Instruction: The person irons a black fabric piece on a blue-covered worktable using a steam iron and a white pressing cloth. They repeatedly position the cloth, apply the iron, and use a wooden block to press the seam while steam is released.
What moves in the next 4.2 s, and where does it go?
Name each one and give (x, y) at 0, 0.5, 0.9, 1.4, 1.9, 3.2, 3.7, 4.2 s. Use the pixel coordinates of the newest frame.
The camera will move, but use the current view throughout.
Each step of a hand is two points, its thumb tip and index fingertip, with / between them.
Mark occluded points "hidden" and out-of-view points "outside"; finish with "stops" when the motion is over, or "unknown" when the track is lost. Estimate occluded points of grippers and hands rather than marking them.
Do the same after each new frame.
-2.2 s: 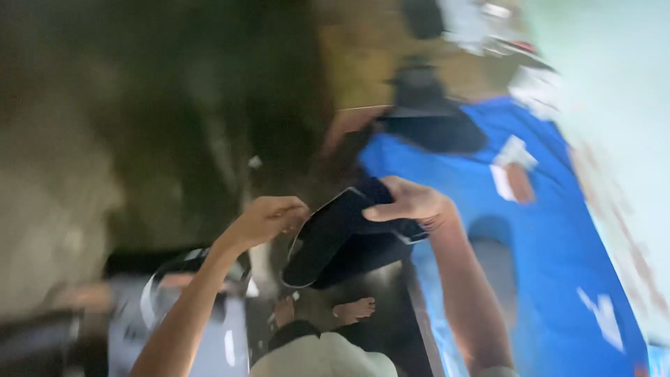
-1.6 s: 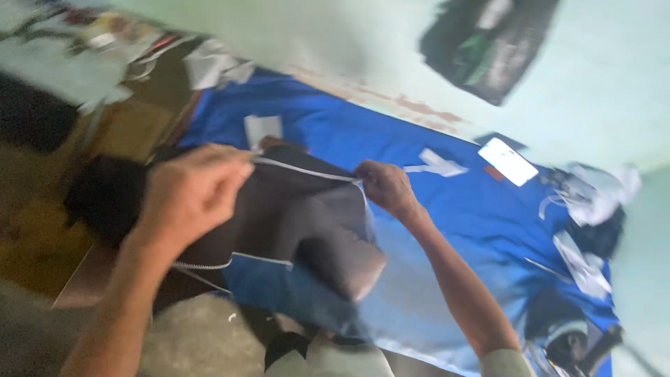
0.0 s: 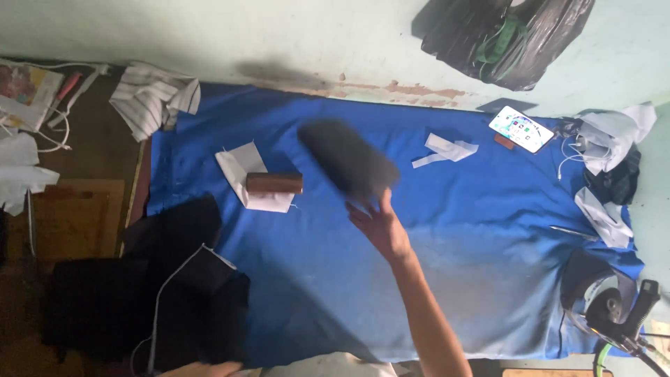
black fabric piece with white stitched edges: (199, 314) (242, 309) (273, 330) (338, 279) (334, 275) (290, 294) stops
dark padded pressing cushion: (349, 159) (339, 148) (339, 148) (339, 148) (335, 122) (321, 117) stops
steam iron with green hose: (616, 309) (616, 309) (616, 309) (616, 309) (616, 309) (616, 309) (616, 309) (587, 300)
right hand: (393, 220)/(366, 211) (280, 306)/(274, 284) (366, 345)/(363, 335) (446, 274)/(450, 276) (435, 314)/(433, 307) (361, 299)/(361, 276) (531, 306)/(528, 290) (620, 282)/(604, 301)

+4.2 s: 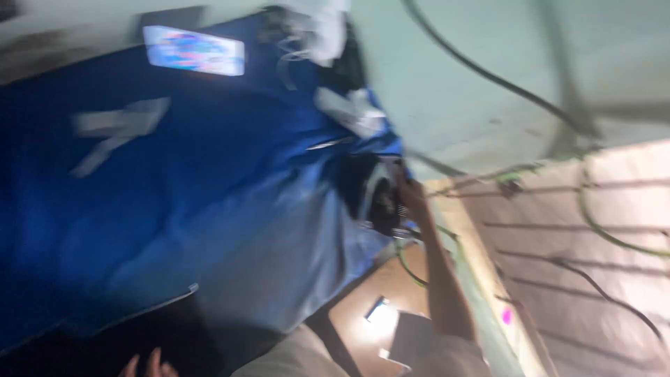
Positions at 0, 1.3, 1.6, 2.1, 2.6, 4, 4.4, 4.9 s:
steam iron with green hose: (385, 197) (117, 346) (117, 349) (164, 342) (172, 343) (318, 233) stops
narrow white interfacing strip: (103, 153) (103, 153) (103, 153) (103, 153) (103, 153) (109, 216) (101, 271) (168, 297)
left hand: (162, 358)/(156, 344) outside outside outside outside (98, 229)/(108, 235) (80, 302)/(89, 312) outside
right hand: (397, 171)/(397, 190) outside/(130, 359) outside/(127, 359) outside/(183, 359) outside/(184, 359) (147, 232)/(109, 247) (145, 247)/(139, 244) (192, 278)/(189, 275)

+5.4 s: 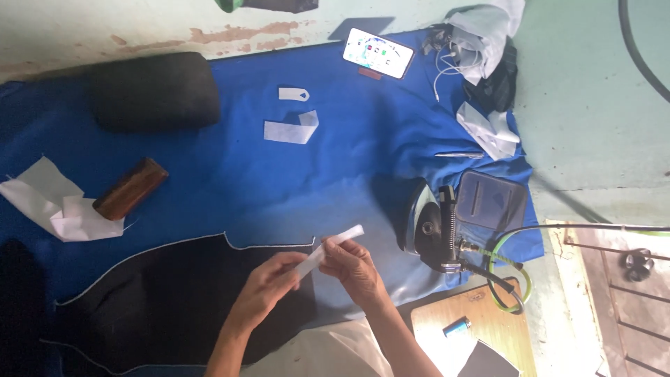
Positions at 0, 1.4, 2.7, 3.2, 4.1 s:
steam iron with green hose: (432, 227) (432, 227) (432, 227) (433, 221) (356, 269)
narrow white interfacing strip: (327, 249) (280, 254) (272, 244) stops
left hand: (299, 273)/(309, 262) (255, 254)/(254, 257) (310, 271)/(307, 251) stops
right hand: (329, 243)/(327, 253) (318, 251)/(324, 256) (315, 243)/(326, 249) (410, 217)/(432, 209) (338, 280)/(360, 273)

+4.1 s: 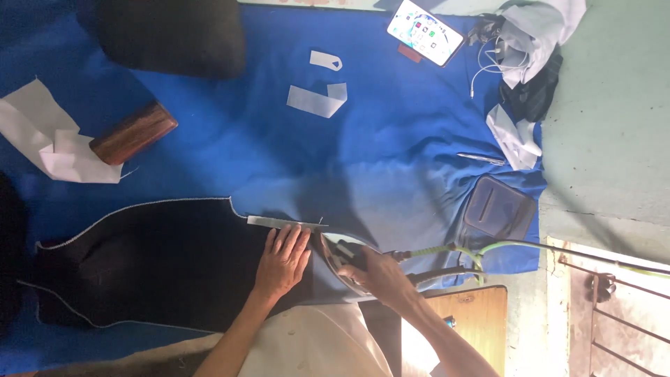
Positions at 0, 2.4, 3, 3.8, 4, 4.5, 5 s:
steam iron with green hose: (356, 260) (437, 282) (454, 280) (346, 246) (345, 247) (340, 245) (301, 233)
white pressing cloth: (50, 134) hidden (407, 301) (307, 239) (313, 239) (281, 235) (281, 235)
narrow white interfacing strip: (285, 224) (268, 229) (268, 229) (268, 229) (268, 229) (268, 229) hidden
right hand: (339, 270)/(360, 264) (446, 275)/(446, 265) (465, 269)/(464, 299) (339, 273)/(358, 260) (321, 268)/(343, 259) (314, 267)/(339, 257) (276, 262)/(307, 252)

